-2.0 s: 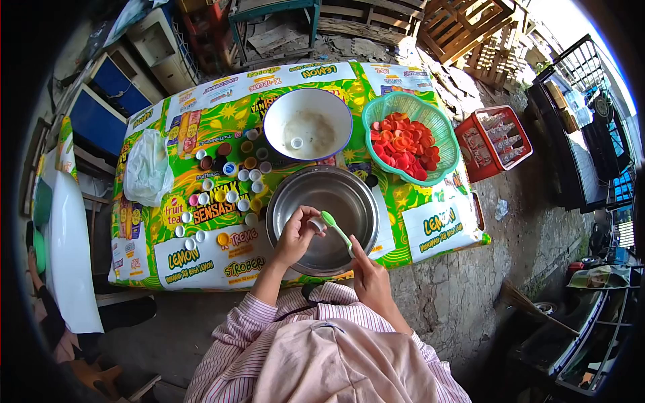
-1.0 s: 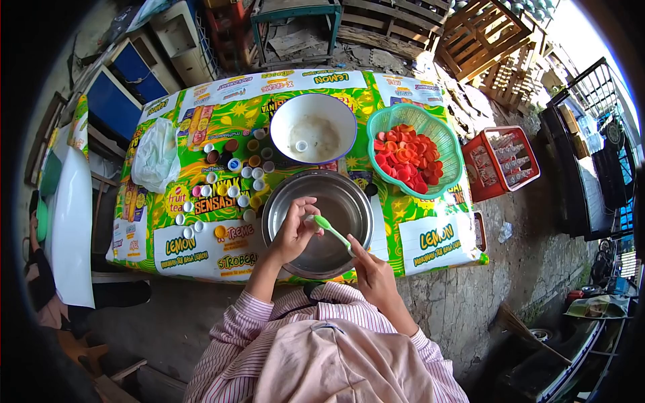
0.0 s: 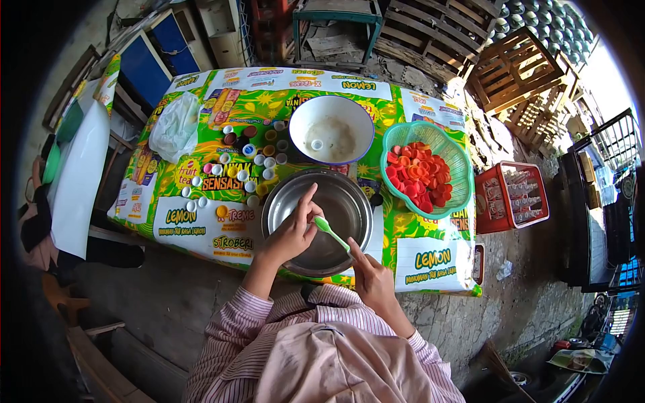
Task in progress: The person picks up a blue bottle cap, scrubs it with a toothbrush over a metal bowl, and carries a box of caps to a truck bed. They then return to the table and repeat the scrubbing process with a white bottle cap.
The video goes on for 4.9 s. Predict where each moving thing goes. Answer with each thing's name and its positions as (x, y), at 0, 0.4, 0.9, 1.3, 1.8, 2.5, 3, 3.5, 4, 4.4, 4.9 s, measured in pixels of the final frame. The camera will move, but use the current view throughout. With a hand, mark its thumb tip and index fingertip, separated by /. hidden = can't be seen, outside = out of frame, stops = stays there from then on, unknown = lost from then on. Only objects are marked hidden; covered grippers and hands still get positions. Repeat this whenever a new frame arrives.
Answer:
green and white toothbrush: (334, 235) (336, 232) (322, 234) (316, 233) (328, 230) (329, 220) (318, 232) (327, 233) (365, 244) (362, 244) (330, 235)
white bottle cap with blue top: (313, 224) (319, 225) (299, 219) (285, 221) (295, 218) (290, 214) (308, 218) (312, 219) (322, 218) (326, 220) (315, 221)
left hand: (317, 224)/(316, 186) (320, 228)/(317, 178) (312, 226)/(292, 170) (299, 225)/(279, 169) (294, 218)/(301, 189) (293, 226)/(294, 200) (308, 227)/(300, 177) (313, 229)/(309, 185) (317, 225)/(329, 213) (322, 229)/(332, 215) (313, 230)/(312, 187)
right hand: (354, 265)/(353, 239) (358, 263)/(354, 236) (346, 265)/(341, 238) (337, 266)/(332, 237) (340, 264)/(342, 237) (339, 255)/(342, 231) (335, 267)/(335, 241) (340, 269)/(342, 244) (369, 280)/(376, 256) (369, 282)/(374, 259) (342, 268)/(344, 243)

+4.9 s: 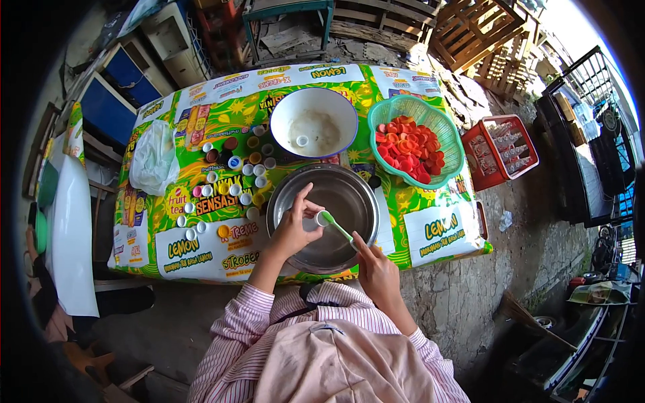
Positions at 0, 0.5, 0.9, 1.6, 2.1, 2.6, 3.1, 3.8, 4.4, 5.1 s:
green and white toothbrush: (341, 229) (334, 227) (334, 227) (338, 229) (358, 228) (360, 227) (359, 235) (361, 239) (356, 247) (362, 245)
white bottle cap with blue top: (322, 219) (319, 219) (320, 214) (319, 219) (311, 215) (317, 220) (312, 227) (308, 225) (317, 234) (307, 177)
left hand: (322, 228)/(312, 185) (317, 229)/(308, 188) (320, 224)/(307, 193) (318, 226)/(313, 188) (311, 227)/(310, 184) (316, 228)/(320, 213) (318, 234)/(319, 218) (314, 231)/(313, 214) (320, 241)/(323, 223) (307, 163)/(282, 130)
right hand: (361, 258)/(357, 233) (358, 255)/(352, 231) (345, 260)/(345, 239) (353, 260)/(352, 233) (380, 258)/(375, 233) (380, 257)/(377, 234) (380, 266)/(378, 242) (378, 272)/(376, 247) (374, 275)/(374, 253) (374, 275)/(376, 253)

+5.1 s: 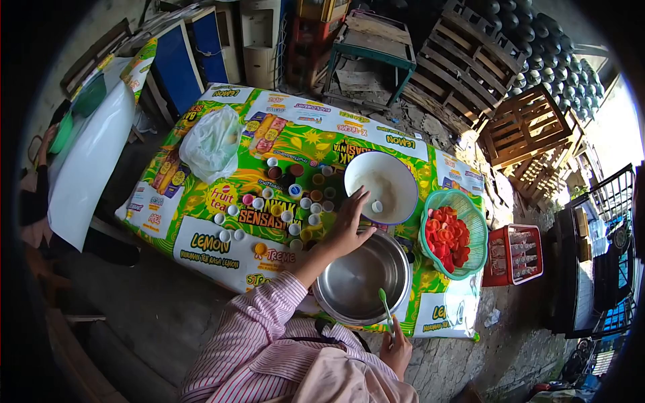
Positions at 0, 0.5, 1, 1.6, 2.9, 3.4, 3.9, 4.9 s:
green and white toothbrush: (387, 309) (380, 294) (398, 287) (416, 299) (375, 282) (386, 287) stops
white bottle cap with blue top: (357, 233) (363, 198) stops
off-white bottle cap: (296, 245) (295, 247) (335, 260) (361, 273) (360, 269) (362, 272) stops
left hand: (374, 227)/(367, 191) (294, 255)/(294, 243) (334, 269)/(338, 253) (356, 279)/(366, 271) (357, 277)/(367, 261) (360, 280)/(368, 265) (356, 279)/(369, 265) (364, 286)/(366, 271)
right hand: (388, 336)/(396, 319) (378, 319)/(393, 301) (397, 316)/(406, 299) (417, 326)/(425, 310) (381, 314)/(384, 295) (390, 317)/(395, 298) (392, 322)/(397, 301) (387, 318)/(393, 298)

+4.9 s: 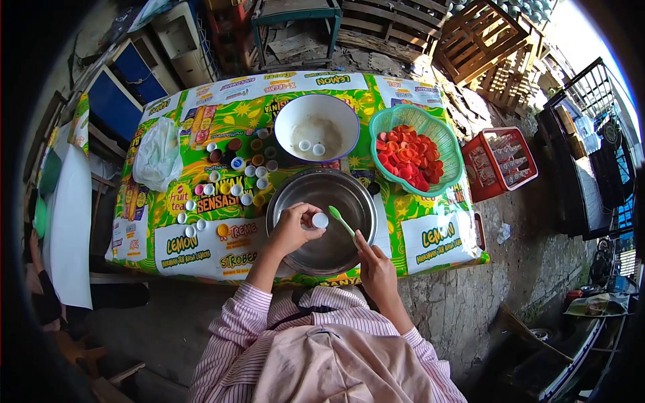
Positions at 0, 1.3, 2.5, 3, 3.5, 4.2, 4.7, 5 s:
green and white toothbrush: (345, 224) (349, 224) (343, 227) (346, 227) (341, 233) (336, 230) (334, 234) (345, 228)

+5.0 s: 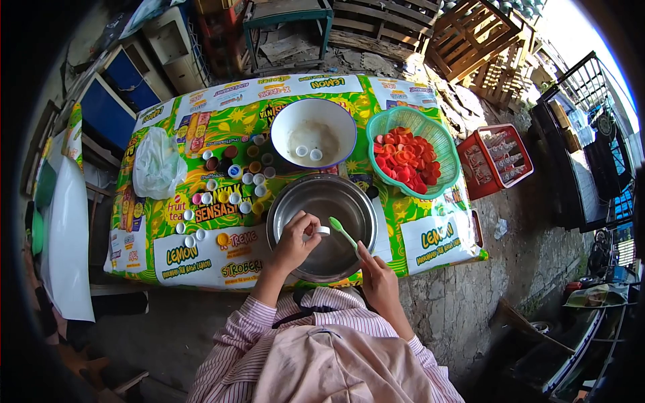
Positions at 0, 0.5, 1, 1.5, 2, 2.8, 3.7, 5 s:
green and white toothbrush: (347, 235) (344, 233) (340, 231) (346, 221) (357, 228) (340, 234) (349, 234) (358, 234)
off-white bottle cap: (322, 231) (324, 225) (326, 225) (319, 222) (319, 233) (333, 137) stops
white bottle cap with blue top: (201, 235) (201, 235) (201, 235) (201, 235) (201, 235) (201, 235) (243, 217) (320, 228)
left hand: (318, 232)/(317, 226) (323, 229)/(325, 215) (330, 234)/(327, 214) (322, 229)/(319, 211) (323, 238)/(314, 219) (229, 202)/(218, 187) (243, 226)/(239, 207) (321, 238)/(322, 200)
right hand: (363, 268)/(361, 244) (365, 264)/(361, 239) (366, 258)/(360, 235) (361, 255)/(358, 233) (368, 262)/(371, 239) (353, 264)/(353, 242) (363, 264)/(363, 243) (374, 266)/(374, 245)

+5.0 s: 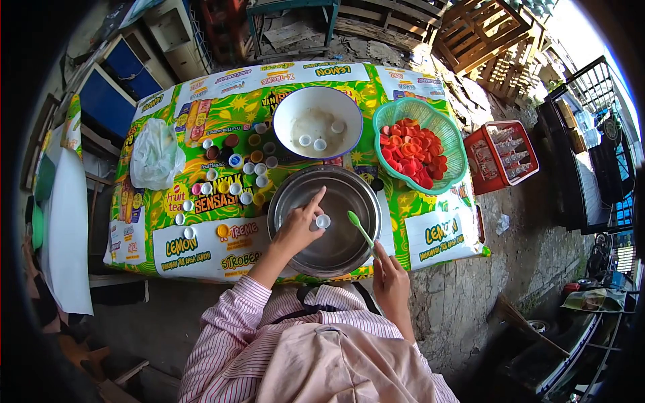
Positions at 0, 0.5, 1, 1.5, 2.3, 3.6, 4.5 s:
green and white toothbrush: (362, 230) (346, 231) (344, 231) (340, 234) (348, 231) (352, 237) (351, 229)
left hand: (323, 232)/(326, 192) (324, 230)/(303, 178) (328, 230)/(306, 176) (328, 230)/(302, 174) (330, 235)/(312, 177) (333, 233)/(325, 193) (334, 227)/(335, 214)
right hand: (378, 263)/(379, 242) (362, 261)/(360, 239) (360, 262)/(358, 239) (359, 264)/(355, 241) (366, 263)/(364, 239) (369, 266)/(369, 244) (367, 263)/(366, 239)

